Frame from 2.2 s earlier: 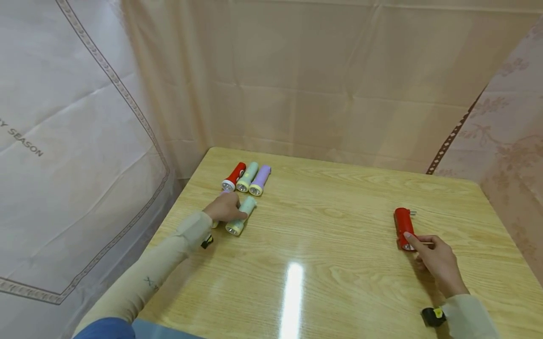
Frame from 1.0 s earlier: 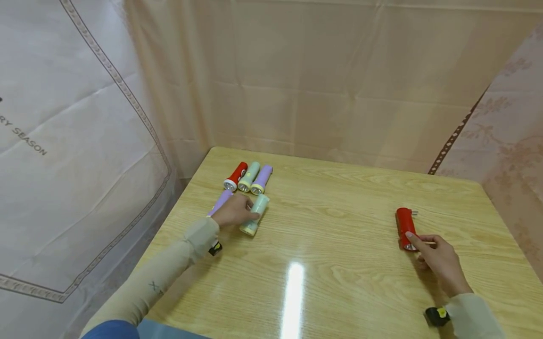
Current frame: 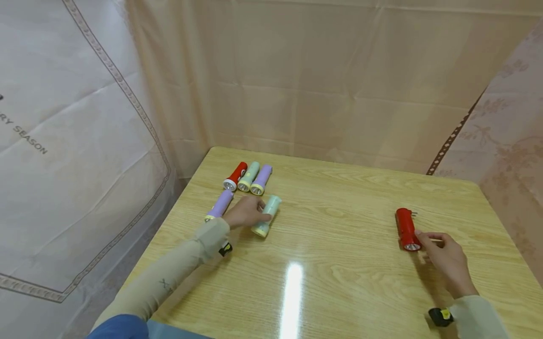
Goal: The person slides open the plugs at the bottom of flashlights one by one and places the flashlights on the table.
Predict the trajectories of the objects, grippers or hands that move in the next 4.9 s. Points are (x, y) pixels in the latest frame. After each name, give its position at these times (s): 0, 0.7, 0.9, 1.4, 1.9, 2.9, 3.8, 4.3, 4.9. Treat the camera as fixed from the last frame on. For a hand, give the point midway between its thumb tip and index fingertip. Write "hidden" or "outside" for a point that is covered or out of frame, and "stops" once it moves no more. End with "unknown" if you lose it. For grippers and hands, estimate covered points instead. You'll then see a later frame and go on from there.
mint green flashlight: (267, 216) (272, 217) (274, 217) (280, 216) (288, 215) (298, 217) (306, 218) (309, 221) (313, 224)
left hand: (269, 214) (274, 215) (276, 215) (282, 214) (289, 213) (299, 215) (307, 218) (310, 220) (314, 223)
right hand: (424, 233) (422, 231) (423, 232) (421, 235) (420, 236) (417, 232) (381, 231) (353, 232) (329, 238)

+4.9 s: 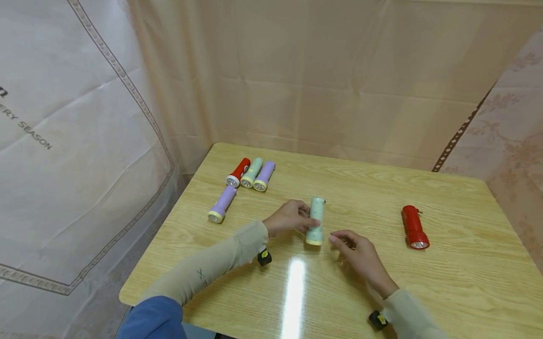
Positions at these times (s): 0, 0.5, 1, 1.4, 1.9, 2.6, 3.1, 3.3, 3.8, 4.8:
left hand: (317, 220) (320, 222) (321, 223) (322, 223) (321, 211) (323, 211) (322, 205) stops
right hand: (332, 235) (325, 236) (322, 235) stops

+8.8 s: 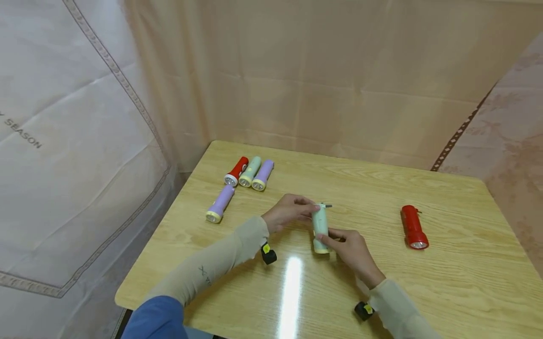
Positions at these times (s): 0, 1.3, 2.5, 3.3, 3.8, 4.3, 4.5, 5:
mint green flashlight: (321, 228) (336, 228) (370, 226) (394, 226) (410, 227) (425, 228) (431, 228) (441, 229)
left hand: (319, 207) (319, 210) (321, 214) (322, 216) (327, 218) stops
right hand: (320, 232) (337, 232) (371, 231) (397, 231) (412, 233) (428, 234) (434, 234) (447, 235)

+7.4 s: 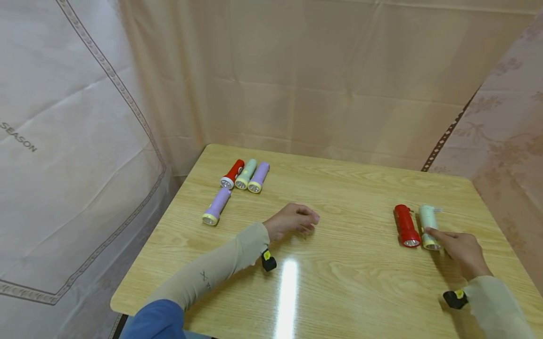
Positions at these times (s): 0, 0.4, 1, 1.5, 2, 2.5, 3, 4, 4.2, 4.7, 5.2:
left hand: (318, 219) (318, 219) (317, 220) (316, 220) (315, 220) (313, 220) (311, 219) (294, 211) (287, 209) (266, 205) (237, 197)
right hand: (436, 231) (437, 230) (436, 230) (439, 230) (444, 229) (448, 225) (434, 219) (375, 218) (361, 219) (320, 223) (287, 228)

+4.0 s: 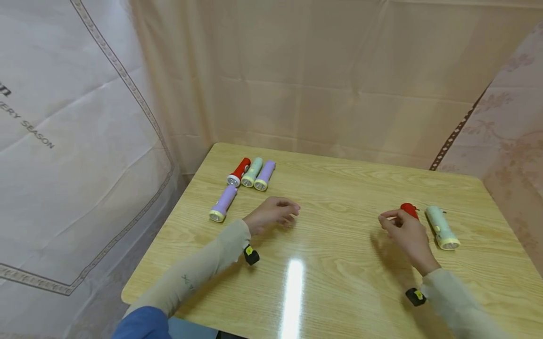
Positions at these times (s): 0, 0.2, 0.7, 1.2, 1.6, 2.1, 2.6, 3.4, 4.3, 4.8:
left hand: (299, 209) (292, 207) (272, 203) (244, 194) (226, 190) (219, 194) (220, 199) (223, 203) (223, 207) (223, 208)
right hand: (381, 216) (367, 217) (326, 221) (292, 225) (275, 225) (256, 225) (235, 220) (227, 215) stops

